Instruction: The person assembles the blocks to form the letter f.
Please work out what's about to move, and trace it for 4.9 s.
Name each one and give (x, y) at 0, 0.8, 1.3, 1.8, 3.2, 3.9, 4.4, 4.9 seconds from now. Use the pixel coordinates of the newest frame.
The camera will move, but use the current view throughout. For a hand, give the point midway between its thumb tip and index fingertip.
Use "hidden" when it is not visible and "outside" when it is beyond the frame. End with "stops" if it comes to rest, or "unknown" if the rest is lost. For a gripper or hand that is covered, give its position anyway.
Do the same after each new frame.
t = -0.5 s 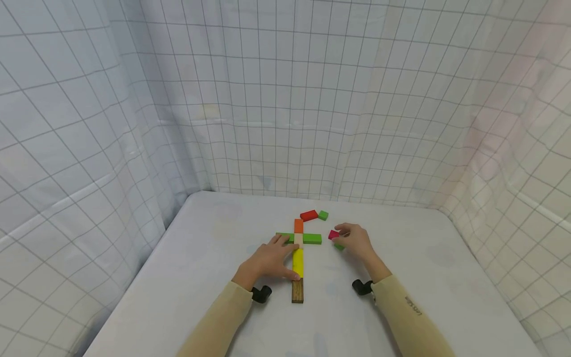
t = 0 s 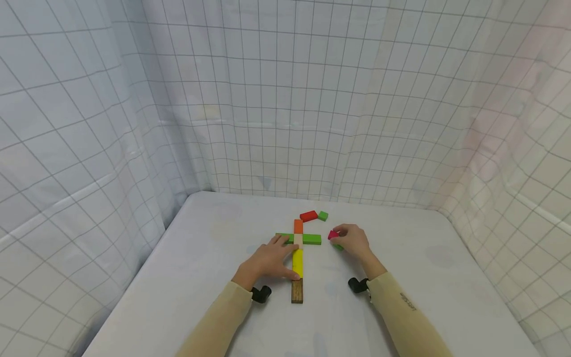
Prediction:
small pink block: (333, 235) (333, 234) (333, 234) (336, 232) (334, 221) stops
right hand: (323, 235) (324, 235) (324, 235) (327, 233) (326, 224) stops

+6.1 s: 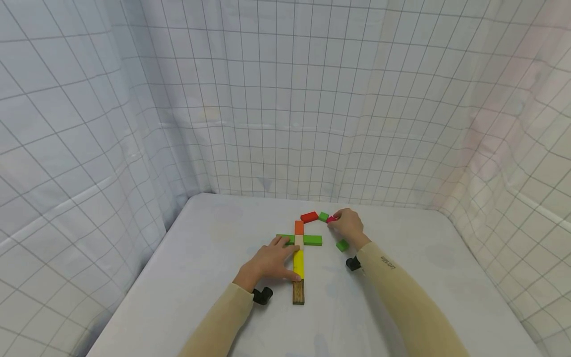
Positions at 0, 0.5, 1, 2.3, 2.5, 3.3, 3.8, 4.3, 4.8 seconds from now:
right hand: (322, 222) (325, 218) (328, 218) (331, 245) (332, 245) (332, 247) (334, 248) (335, 243) (333, 236)

